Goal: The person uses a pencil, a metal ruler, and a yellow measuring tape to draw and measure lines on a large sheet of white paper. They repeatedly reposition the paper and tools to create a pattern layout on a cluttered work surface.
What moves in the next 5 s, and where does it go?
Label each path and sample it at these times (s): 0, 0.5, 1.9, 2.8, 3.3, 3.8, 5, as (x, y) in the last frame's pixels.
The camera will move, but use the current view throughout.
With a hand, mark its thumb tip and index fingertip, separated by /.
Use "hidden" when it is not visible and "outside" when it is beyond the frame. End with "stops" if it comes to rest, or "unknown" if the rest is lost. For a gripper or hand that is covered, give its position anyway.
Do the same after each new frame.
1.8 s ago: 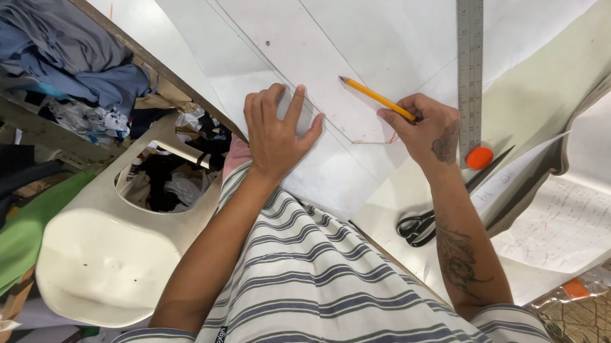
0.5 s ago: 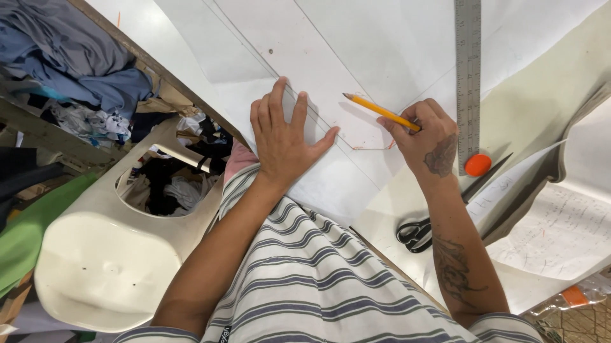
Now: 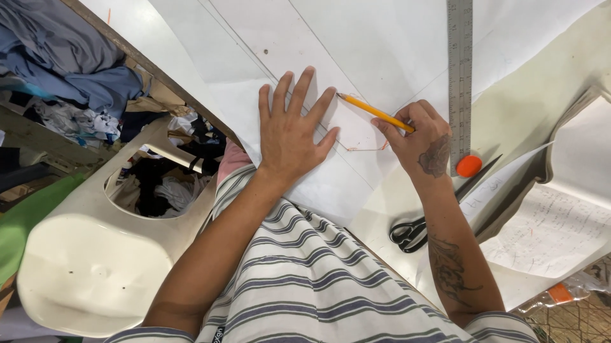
yellow pencil: (376, 112) (352, 32) (487, 187) (417, 167) (404, 230) (385, 185) (308, 144)
left hand: (335, 126)/(332, 88) (339, 130)/(338, 86) (339, 129)/(338, 84) (346, 131)/(385, 135) (335, 122)/(387, 131) (334, 124)/(385, 132) (338, 104)/(381, 134)
right hand: (374, 118)/(402, 129) (359, 43)/(353, 29) (507, 208)/(492, 187) (412, 195)/(420, 173) (403, 248)/(410, 227) (375, 203)/(392, 185) (312, 157)/(308, 139)

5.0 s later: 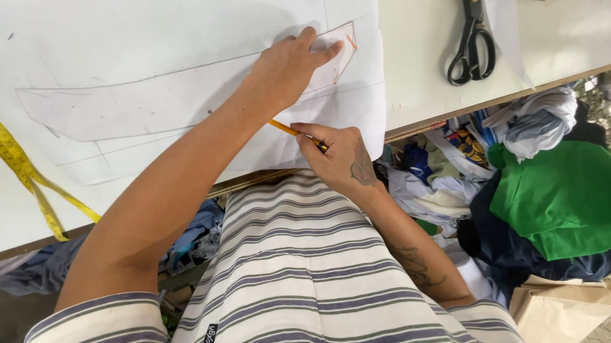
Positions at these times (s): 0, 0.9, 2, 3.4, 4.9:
yellow pencil: (294, 131) (526, 70) outside (435, 36) (193, 123)
curved paper pattern piece: (191, 98) (191, 98) outside hidden (56, 184)
yellow measuring tape: (27, 173) (27, 173) outside hidden outside
left hand: (286, 71)/(337, 44) (284, 69)/(336, 42) (72, 169)/outside outside (128, 104)/(14, 106)
right hand: (305, 136)/(292, 127) (540, 80)/(539, 68) (422, 53)/(411, 21) (423, 53)/(438, 44) (169, 121)/(181, 125)

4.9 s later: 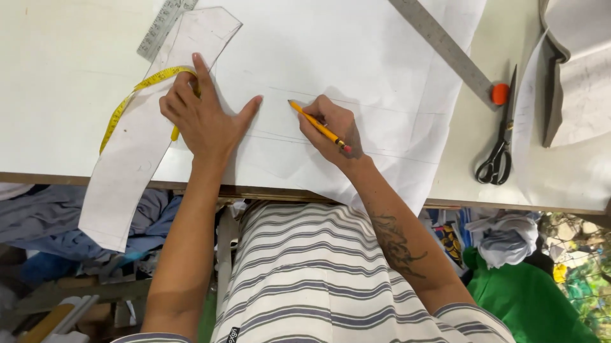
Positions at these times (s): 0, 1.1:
yellow pencil: (320, 126) (348, 120)
right hand: (302, 117)/(310, 123) (328, 113)/(336, 122)

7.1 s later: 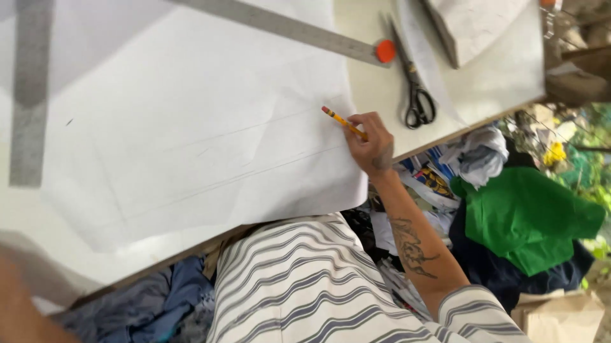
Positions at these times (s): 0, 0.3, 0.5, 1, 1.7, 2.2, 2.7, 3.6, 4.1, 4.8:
yellow pencil: (345, 123) (325, 153) (316, 150) (326, 150) (334, 48) (332, 4) (265, 71) (355, 88) (232, 113) (267, 102)
yellow measuring tape: hidden (62, 222) outside outside outside outside (19, 136) (80, 121) (115, 123) (28, 153)
L-shaped metal ruler: (248, 15) (248, 15) (248, 15) (248, 15) (208, 38) outside stops
right hand: (343, 125)/(347, 121) (321, 149)/(311, 139) (333, 139)/(311, 125) (332, 133)/(316, 124) (342, 72)/(353, 59) (319, 34)/(307, 21) (256, 96)/(257, 90) (344, 126)/(333, 131) (240, 138)/(241, 152) (274, 126)/(271, 131)

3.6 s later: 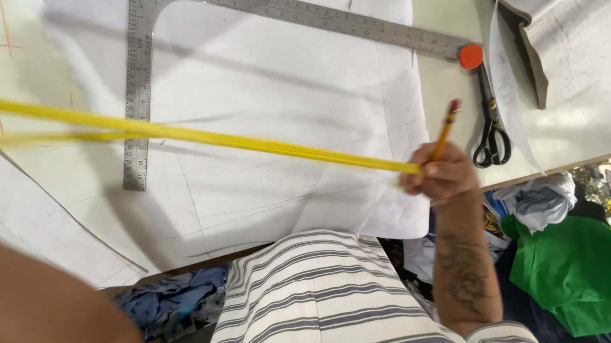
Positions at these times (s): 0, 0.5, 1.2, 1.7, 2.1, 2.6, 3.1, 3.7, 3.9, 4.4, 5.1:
yellow pencil: (444, 135) (315, 142) (345, 131) (398, 96) (397, 86) (397, 88) (394, 88) (400, 80) (400, 80) (402, 80) (397, 95)
yellow measuring tape: (181, 134) (210, 139) (135, 157) (152, 169) (159, 162) (166, 160) (160, 159) (147, 171) (144, 170) (156, 164) (170, 166)
right hand: (423, 170)/(412, 174) (320, 168)/(316, 180) (348, 156)/(343, 159) (376, 120)/(378, 117) (376, 103)/(381, 106) (381, 101)/(389, 109) (380, 104)/(389, 108) (382, 96)/(396, 107) (383, 97)/(397, 109) (386, 101)/(395, 107) (380, 106)/(392, 119)

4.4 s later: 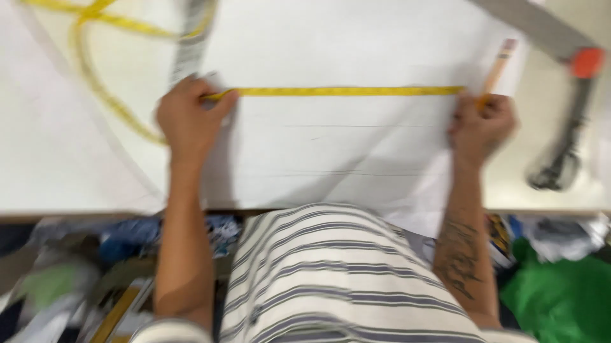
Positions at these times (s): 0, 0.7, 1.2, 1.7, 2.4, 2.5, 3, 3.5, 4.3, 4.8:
yellow pencil: (495, 74) (483, 91) (333, 122) (282, 115) (286, 111) (297, 89) (512, 95) (495, 27) (505, 29) (501, 25)
yellow measuring tape: (200, 97) (217, 104) (204, 101) (210, 100) (210, 101) (208, 97) (213, 88) (222, 49) (212, 43) (208, 41)
left hand: (235, 92)/(214, 102) (230, 98)/(212, 103) (231, 97)/(218, 104) (233, 96)/(215, 110) (231, 96)/(216, 110) (227, 101)/(215, 107) (228, 85)/(219, 94) (232, 47)/(220, 61) (230, 44)/(214, 57) (228, 45)/(212, 51)
right hand: (465, 94)/(473, 103) (458, 98)/(466, 117) (293, 120)/(303, 113) (243, 109)/(257, 113) (245, 113)/(261, 113) (257, 94)/(264, 102) (471, 100)/(468, 99) (473, 32)/(492, 63) (467, 43)/(487, 64) (467, 43)/(484, 56)

